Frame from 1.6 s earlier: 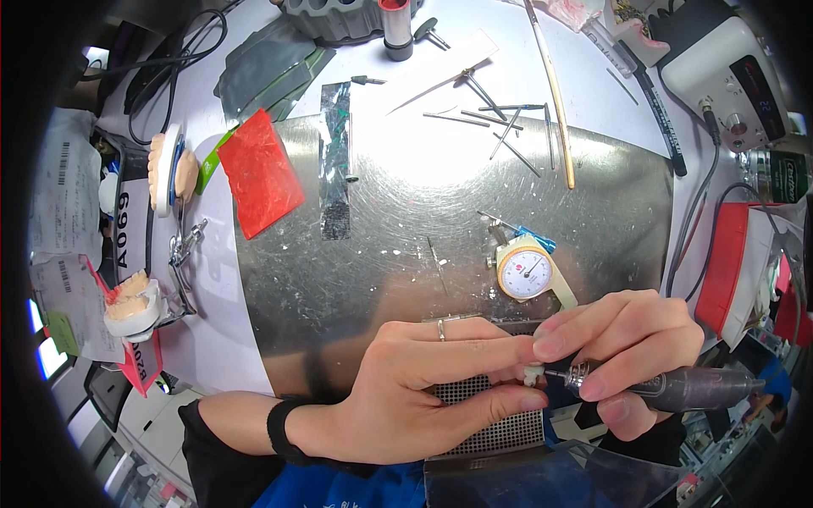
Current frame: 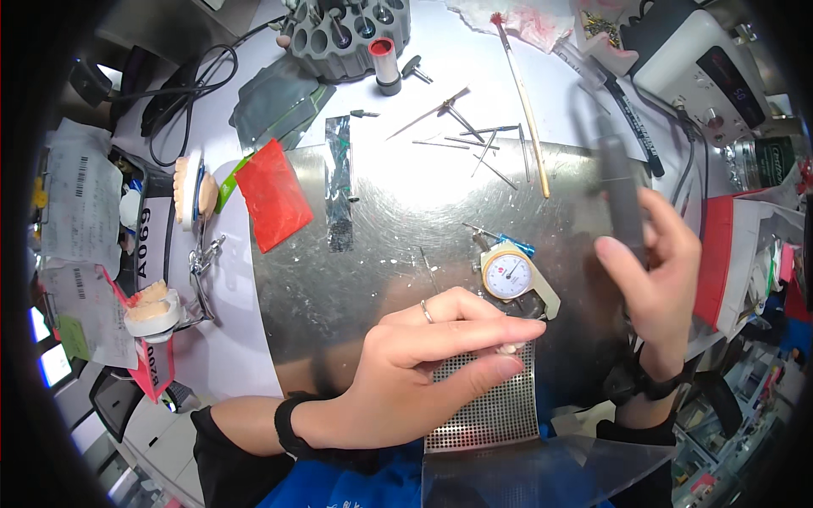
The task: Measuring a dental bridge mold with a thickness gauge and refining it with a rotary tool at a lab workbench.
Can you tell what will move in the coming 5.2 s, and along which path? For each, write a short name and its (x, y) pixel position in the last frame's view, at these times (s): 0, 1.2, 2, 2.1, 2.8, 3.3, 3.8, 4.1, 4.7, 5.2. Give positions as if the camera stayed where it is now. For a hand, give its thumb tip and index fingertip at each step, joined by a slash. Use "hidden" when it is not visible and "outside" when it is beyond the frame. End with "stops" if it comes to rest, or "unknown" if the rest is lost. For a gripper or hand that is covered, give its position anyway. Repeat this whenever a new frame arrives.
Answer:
small white dental bridge: (509, 348) (532, 352) (535, 329) (532, 323) hidden hidden (528, 328) (529, 354) stops
dark gray rotary handpiece: (621, 197) (599, 178) stops
dial thickness gauge: (511, 276) (587, 271) (578, 290) (575, 286) (556, 241) (567, 242) (551, 268) (554, 285) (556, 281) (561, 283)
left hand: (511, 374)/(533, 334) (513, 367)/(522, 347) (521, 341)/(527, 315) (517, 338)/(526, 310) (529, 325)/(533, 295) (530, 333)/(538, 302) (503, 347)/(511, 323) (506, 368)/(512, 347) (513, 374)/(517, 344) (513, 373)/(519, 342)
right hand: (614, 239)/(615, 205) (582, 301)/(590, 182) (591, 306)/(585, 196) (582, 301)/(573, 196) (568, 259)/(553, 196) (578, 260)/(569, 187) (560, 291)/(546, 186) (563, 308)/(549, 201) (562, 304)/(545, 213) (563, 310)/(551, 213)

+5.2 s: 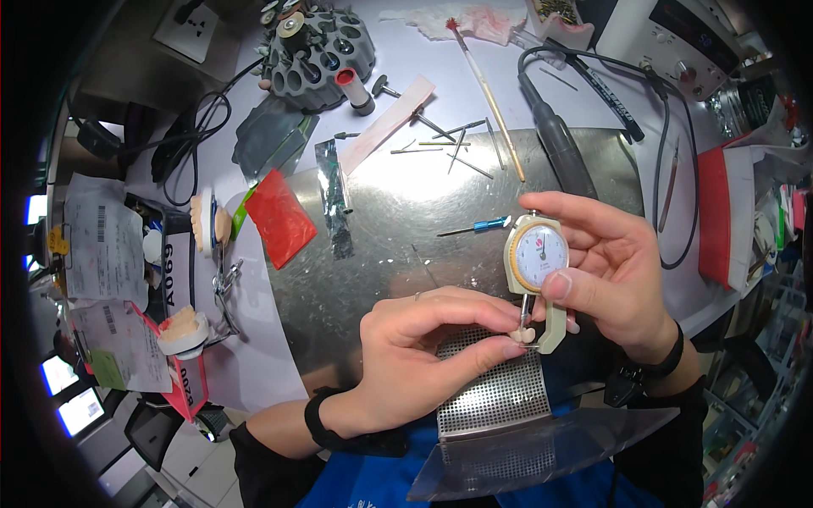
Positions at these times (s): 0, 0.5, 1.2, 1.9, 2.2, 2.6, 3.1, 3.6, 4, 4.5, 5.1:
small white dental bridge: (522, 335) (514, 345) (525, 350) (527, 351) (524, 353) (524, 354) (525, 339) (522, 338) (522, 342) (519, 348) (522, 355)
dial thickness gauge: (539, 259) (540, 287) (531, 273) (529, 276) (530, 276) (529, 279) (527, 268) (524, 269) (526, 270) stops
left hand: (511, 352)/(511, 320) (504, 352)/(499, 315) (508, 354)/(508, 340) (508, 355)/(512, 342) (508, 353)/(510, 341) (508, 352)/(512, 331) (514, 359)/(511, 332) (514, 355)/(506, 317) (513, 356)/(508, 311) (518, 368)/(509, 313) (513, 364)/(520, 337)
right hand: (544, 284)/(523, 196) (543, 311)/(532, 220) (541, 299)/(514, 215) (539, 295)/(510, 216) (541, 296)/(512, 219) (539, 300)/(511, 221) (538, 282)/(507, 219) (534, 280)/(503, 221) (534, 282)/(505, 222) (536, 293)/(505, 227) (536, 293)/(506, 228)

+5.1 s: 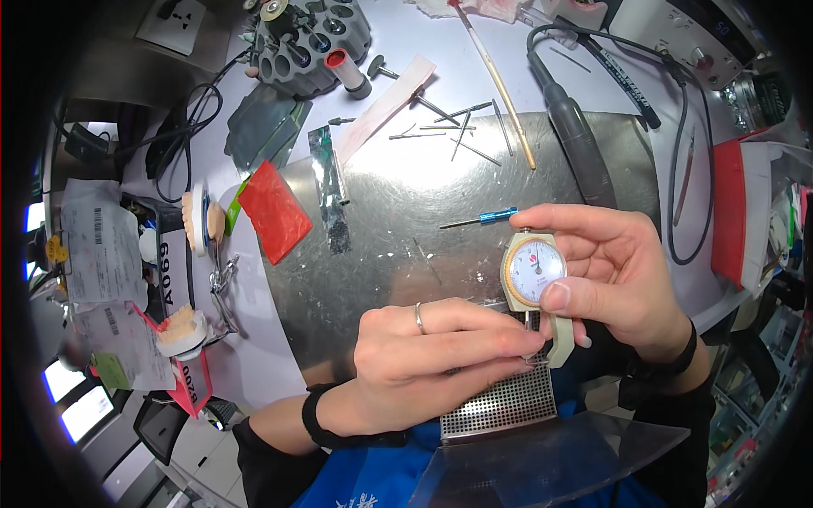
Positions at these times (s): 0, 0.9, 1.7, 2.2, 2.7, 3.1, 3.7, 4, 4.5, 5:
small white dental bridge: (530, 357) (530, 350) (518, 339) (515, 347) (521, 345) (521, 347) (520, 345) (518, 345) (514, 348) (511, 347)
dark gray rotary handpiece: (578, 145) (578, 145) (578, 145) (578, 145) (658, 257) (636, 330) (645, 333) (651, 333) stops
dial thickness gauge: (535, 273) (532, 269) (546, 259) (550, 229) stops
left hand: (520, 366)/(528, 339) (526, 368)/(534, 326) (516, 365)/(523, 318) (509, 373)/(512, 315) (513, 374)/(518, 313) (514, 372)/(518, 318) (515, 371)/(515, 319) (517, 371)/(514, 322) stops
right hand: (547, 294)/(514, 219) (543, 282)/(511, 218) (558, 286)/(545, 191) (606, 235)/(615, 172) (636, 316)/(666, 161) (574, 355)/(575, 324) (560, 358)/(563, 340) (563, 362)/(557, 342) (554, 362)/(561, 342) (554, 361)/(559, 345)

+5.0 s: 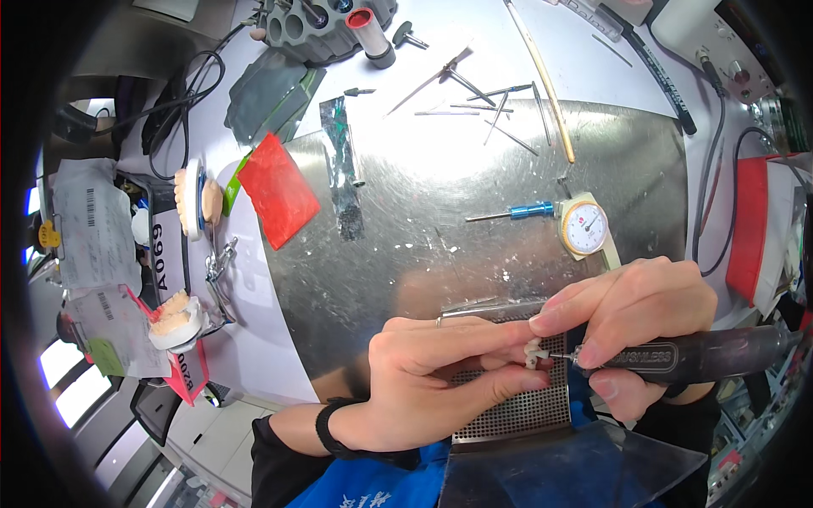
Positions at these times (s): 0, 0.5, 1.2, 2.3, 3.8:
dark gray rotary handpiece: (689, 357) (686, 360) (686, 361) (678, 371) (680, 373)
left hand: (528, 378)/(534, 324) (526, 381)/(532, 325) (529, 378)/(536, 325) (531, 376)/(539, 331) (536, 384)/(541, 347)
right hand: (584, 377)/(589, 359) (579, 383)/(584, 362) (585, 385)/(591, 360) (590, 390)/(592, 367) (599, 395)/(598, 381)

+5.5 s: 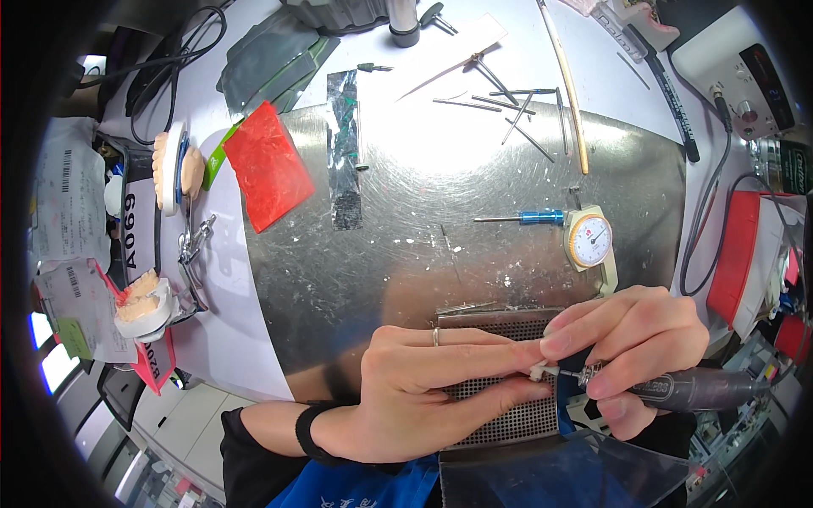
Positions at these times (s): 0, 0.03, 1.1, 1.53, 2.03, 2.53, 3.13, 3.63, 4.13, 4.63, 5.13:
small white dental bridge: (539, 371) (539, 371) (534, 367) (541, 347) (548, 349) stops
dark gray rotary handpiece: (681, 389) (681, 390) (681, 386) (668, 398) (671, 395) (669, 398) (667, 395) (668, 395) (664, 397) (669, 387) (662, 397)
left hand: (532, 388)/(538, 357) (532, 388)/(537, 358) (526, 387)/(539, 344) (524, 375)/(540, 325) (530, 381)/(541, 338) (536, 378)/(539, 344) stops
right hand: (592, 410)/(596, 390) (591, 409)/(595, 389) (588, 406)/(595, 384) (580, 419)/(592, 400) (606, 386)/(603, 370) (599, 382)/(599, 370) (595, 383)/(597, 372) (600, 383)/(598, 368) (592, 388)/(598, 374) (606, 384)/(614, 362) (589, 394)/(598, 377)

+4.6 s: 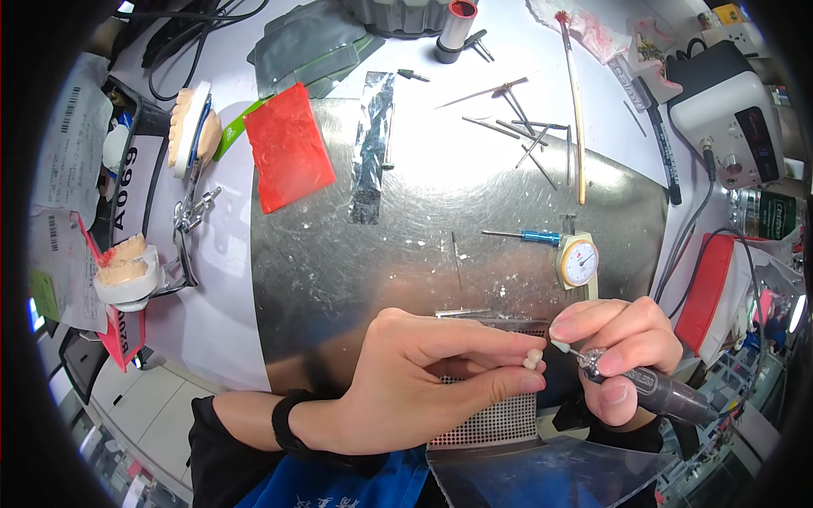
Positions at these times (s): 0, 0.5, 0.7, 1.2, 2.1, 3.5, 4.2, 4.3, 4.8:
dark gray rotary handpiece: (650, 387) (644, 396) (642, 396) (647, 375) (653, 212) stops
dial thickness gauge: (578, 264) (578, 264) (578, 264) (578, 264) (578, 264) (582, 299) (571, 298) (570, 300) (579, 311)
right hand: (592, 387)/(600, 367) (576, 396)/(586, 379) (574, 397)/(584, 378) (617, 410)/(611, 342) (641, 241)/(647, 217) (588, 333)/(585, 201) (581, 332)/(560, 227) (572, 338)/(561, 231) (570, 348)/(579, 236)

